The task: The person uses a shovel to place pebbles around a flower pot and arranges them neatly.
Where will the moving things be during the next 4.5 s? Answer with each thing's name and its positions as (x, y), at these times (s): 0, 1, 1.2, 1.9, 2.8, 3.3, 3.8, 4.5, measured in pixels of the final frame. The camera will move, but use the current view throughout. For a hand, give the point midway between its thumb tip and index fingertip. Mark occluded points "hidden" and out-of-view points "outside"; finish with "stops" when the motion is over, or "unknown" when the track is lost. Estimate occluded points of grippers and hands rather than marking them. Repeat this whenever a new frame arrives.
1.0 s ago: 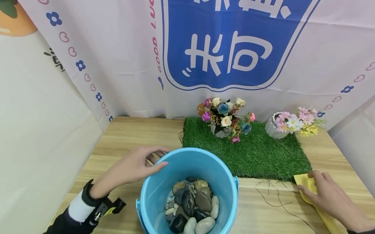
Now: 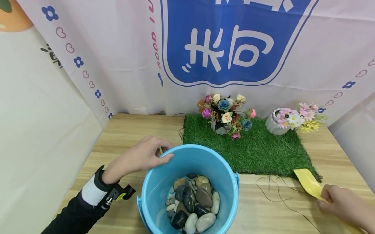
yellow plastic shovel: (314, 189) (230, 142) (211, 151) (193, 174) (189, 194) (184, 202) (187, 200) (192, 199)
right hand: (315, 200) (241, 147) (223, 155) (199, 166) (190, 185) (179, 190) (187, 190) (198, 188)

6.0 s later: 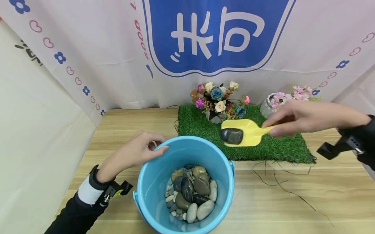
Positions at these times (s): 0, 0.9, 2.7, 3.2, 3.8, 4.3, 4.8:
yellow plastic shovel: (252, 133) (303, 135) hidden (313, 127) (251, 125) (191, 159) (200, 180)
black pebble: (232, 136) (287, 129) (296, 132) stops
right hand: (262, 134) (308, 139) unknown

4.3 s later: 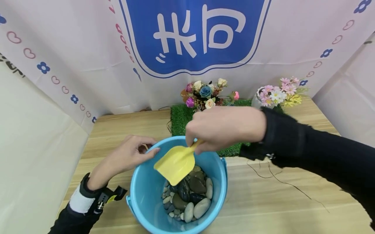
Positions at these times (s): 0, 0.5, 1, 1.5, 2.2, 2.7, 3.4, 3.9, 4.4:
yellow plastic shovel: (180, 159) (192, 179) (197, 187) (193, 191) (189, 191) (186, 190) (187, 178) (196, 159) (213, 143)
pale oval pebble: (202, 207) (202, 207) (200, 210) (196, 213) (188, 215) (182, 216) (176, 203) (180, 176) (195, 153)
right hand: (193, 154) (180, 163) (182, 171) (186, 175) (187, 177) (184, 178) (191, 166) (205, 151) (221, 138)

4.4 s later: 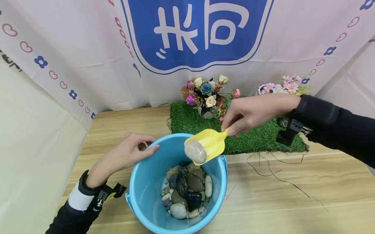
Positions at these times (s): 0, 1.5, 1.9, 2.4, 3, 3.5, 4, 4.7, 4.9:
yellow plastic shovel: (213, 141) (263, 117) (272, 118) (285, 120) (293, 122) (294, 127) (296, 127) (298, 126) (300, 126)
pale oval pebble: (195, 151) (246, 116) (256, 116) (268, 116) (277, 119) (278, 122) (279, 125) (272, 124) (272, 124)
right hand: (222, 137) (270, 116) (280, 119) (293, 121) (300, 124) (299, 129) (300, 130) (302, 128) (307, 128)

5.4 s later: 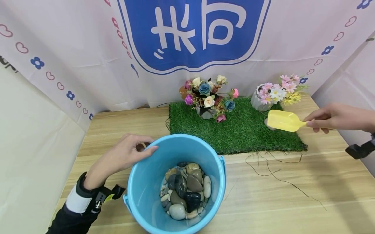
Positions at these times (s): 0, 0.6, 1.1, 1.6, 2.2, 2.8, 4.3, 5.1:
yellow plastic shovel: (291, 122) (246, 112) (200, 131) (182, 146) (176, 153) (178, 168) (197, 181) (190, 189)
brown flat pebble: (195, 183) (195, 183) (195, 183) (195, 183) (195, 183) (195, 183) (198, 195) (176, 216)
right hand: (299, 124) (256, 114) (210, 128) (195, 141) (185, 142) (176, 156) (190, 168) (191, 175)

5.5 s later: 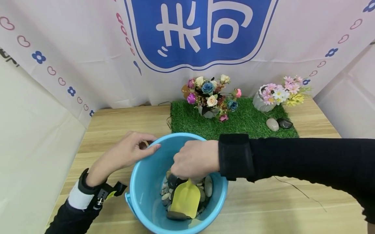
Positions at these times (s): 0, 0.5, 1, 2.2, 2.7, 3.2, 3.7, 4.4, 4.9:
yellow plastic shovel: (187, 192) (187, 194) (187, 195) (186, 188) (196, 169) (225, 138) (255, 120) (279, 119) (286, 123)
brown flat pebble: (177, 215) (178, 215) (180, 212) (175, 210) (183, 186) (210, 147) (238, 123) (263, 119) (270, 123)
right hand: (186, 176) (182, 181) (182, 182) (192, 174) (207, 158) (237, 133) (266, 119) (288, 120) (293, 123)

